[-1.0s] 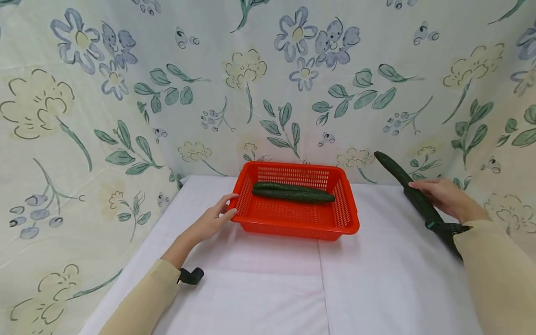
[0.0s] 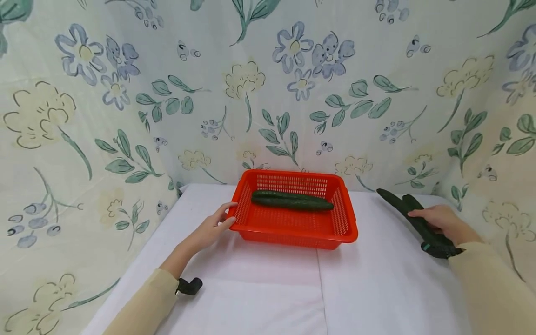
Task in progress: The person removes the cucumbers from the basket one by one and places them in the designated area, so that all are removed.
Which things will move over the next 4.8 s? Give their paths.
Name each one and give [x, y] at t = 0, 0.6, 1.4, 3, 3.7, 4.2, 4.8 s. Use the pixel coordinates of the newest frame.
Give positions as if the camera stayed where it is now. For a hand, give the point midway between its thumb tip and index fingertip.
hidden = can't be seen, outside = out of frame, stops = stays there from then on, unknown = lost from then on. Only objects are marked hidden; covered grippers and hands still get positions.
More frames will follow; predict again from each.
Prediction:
right hand: [421, 221] [417, 224] [425, 226] [400, 188] [368, 171] [341, 166] [316, 173]

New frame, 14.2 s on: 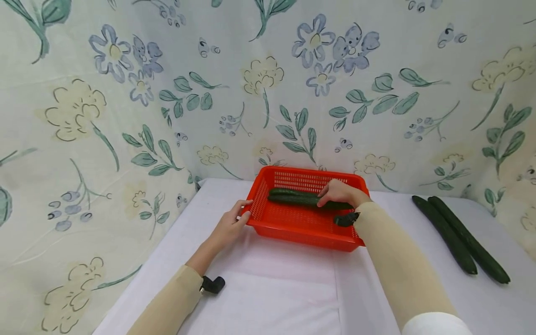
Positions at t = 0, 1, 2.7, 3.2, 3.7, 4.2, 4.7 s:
dark green cucumber: [311, 200] [323, 183] hidden hidden [422, 221] [425, 229] [425, 230]
right hand: [321, 201] [334, 184] unknown

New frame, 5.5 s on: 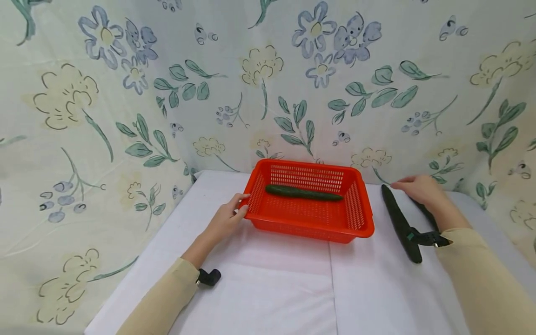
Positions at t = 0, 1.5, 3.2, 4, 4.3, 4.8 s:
right hand: [401, 184] [317, 169] [309, 192] stops

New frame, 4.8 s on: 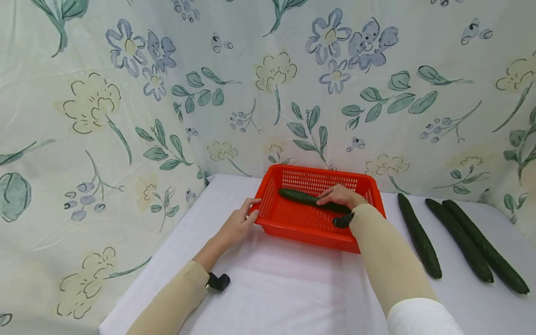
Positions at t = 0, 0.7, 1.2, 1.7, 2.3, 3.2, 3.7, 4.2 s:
dark green cucumber: [315, 201] [316, 202] [318, 198] [327, 190] [346, 178] [398, 177] hidden hidden
right hand: [322, 201] [321, 202] [322, 196] [330, 189] [347, 178] [402, 176] unknown

